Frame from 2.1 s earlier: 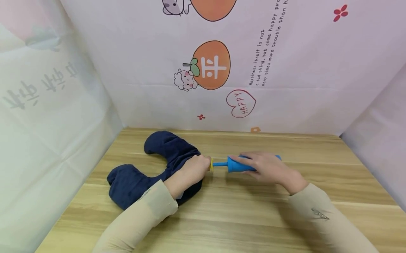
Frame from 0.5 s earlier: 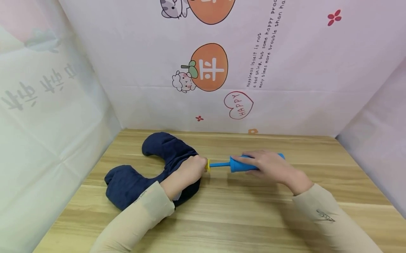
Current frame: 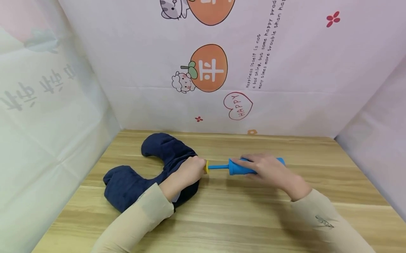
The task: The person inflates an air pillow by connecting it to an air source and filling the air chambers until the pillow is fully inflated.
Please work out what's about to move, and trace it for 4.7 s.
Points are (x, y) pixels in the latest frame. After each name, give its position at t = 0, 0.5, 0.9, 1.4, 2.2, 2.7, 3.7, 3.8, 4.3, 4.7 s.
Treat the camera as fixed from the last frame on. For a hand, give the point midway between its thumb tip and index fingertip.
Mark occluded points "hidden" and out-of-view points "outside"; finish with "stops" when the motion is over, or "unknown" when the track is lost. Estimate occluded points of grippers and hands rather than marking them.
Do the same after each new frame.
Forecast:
blue hand air pump with yellow nozzle: (242, 167) (227, 167) (236, 166) (247, 168) (229, 168) (247, 165) (229, 166) (231, 167) (247, 164) (239, 165)
right hand: (243, 169) (221, 170) (234, 168) (250, 169) (225, 170) (252, 166) (224, 169) (226, 170) (251, 165) (238, 168)

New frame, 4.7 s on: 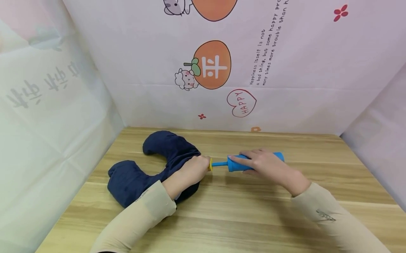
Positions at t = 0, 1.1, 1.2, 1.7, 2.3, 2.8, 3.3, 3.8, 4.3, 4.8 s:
blue hand air pump with yellow nozzle: (242, 163) (251, 156) (252, 158) (238, 161) (235, 160) (254, 156) (256, 159) (239, 162) (236, 162) (251, 157)
right hand: (241, 166) (254, 160) (256, 160) (236, 164) (231, 164) (260, 158) (261, 162) (234, 166) (230, 167) (256, 160)

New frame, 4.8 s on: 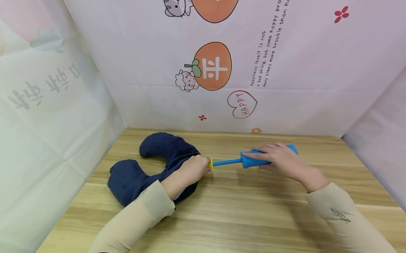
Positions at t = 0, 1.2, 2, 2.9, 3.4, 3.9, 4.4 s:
blue hand air pump with yellow nozzle: (252, 159) (242, 163) (244, 161) (255, 162) (237, 160) (234, 159) (252, 157)
right hand: (256, 162) (238, 167) (243, 165) (260, 165) (231, 164) (229, 163) (256, 160)

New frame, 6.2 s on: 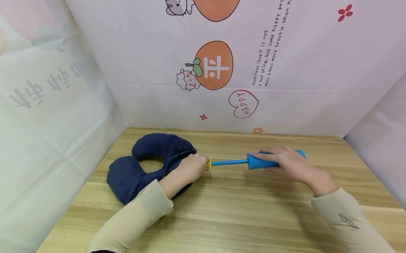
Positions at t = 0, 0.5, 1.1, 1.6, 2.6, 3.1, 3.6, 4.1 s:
blue hand air pump with yellow nozzle: (256, 161) (250, 163) (233, 162) (244, 163) (238, 163) (237, 163) (255, 162) (246, 169)
right hand: (262, 163) (253, 165) (226, 166) (244, 165) (233, 167) (232, 167) (261, 165) (246, 170)

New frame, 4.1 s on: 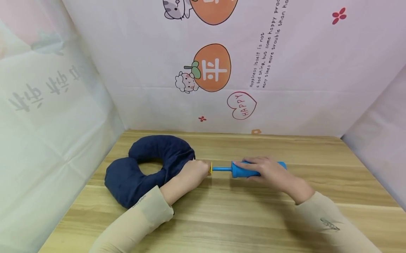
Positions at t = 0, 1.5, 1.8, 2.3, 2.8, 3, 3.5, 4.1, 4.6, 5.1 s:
blue hand air pump with yellow nozzle: (245, 169) (253, 166) (243, 164) (231, 164) (243, 164) (250, 165) (243, 166) (229, 165) (243, 166) (254, 166)
right hand: (245, 171) (258, 168) (240, 168) (224, 169) (244, 166) (254, 166) (242, 167) (223, 166) (244, 166) (259, 166)

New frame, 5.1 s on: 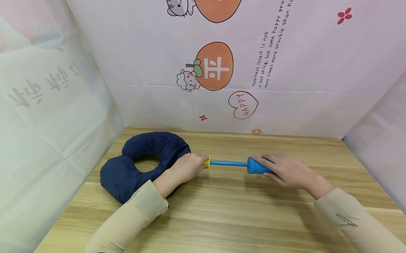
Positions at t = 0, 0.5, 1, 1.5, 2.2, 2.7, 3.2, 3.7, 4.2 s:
blue hand air pump with yellow nozzle: (255, 166) (242, 165) (230, 165) (245, 165) (248, 165) (232, 164) (235, 162) (255, 164) (258, 165)
right hand: (260, 166) (240, 165) (224, 165) (247, 166) (250, 164) (227, 165) (232, 164) (263, 166) (266, 167)

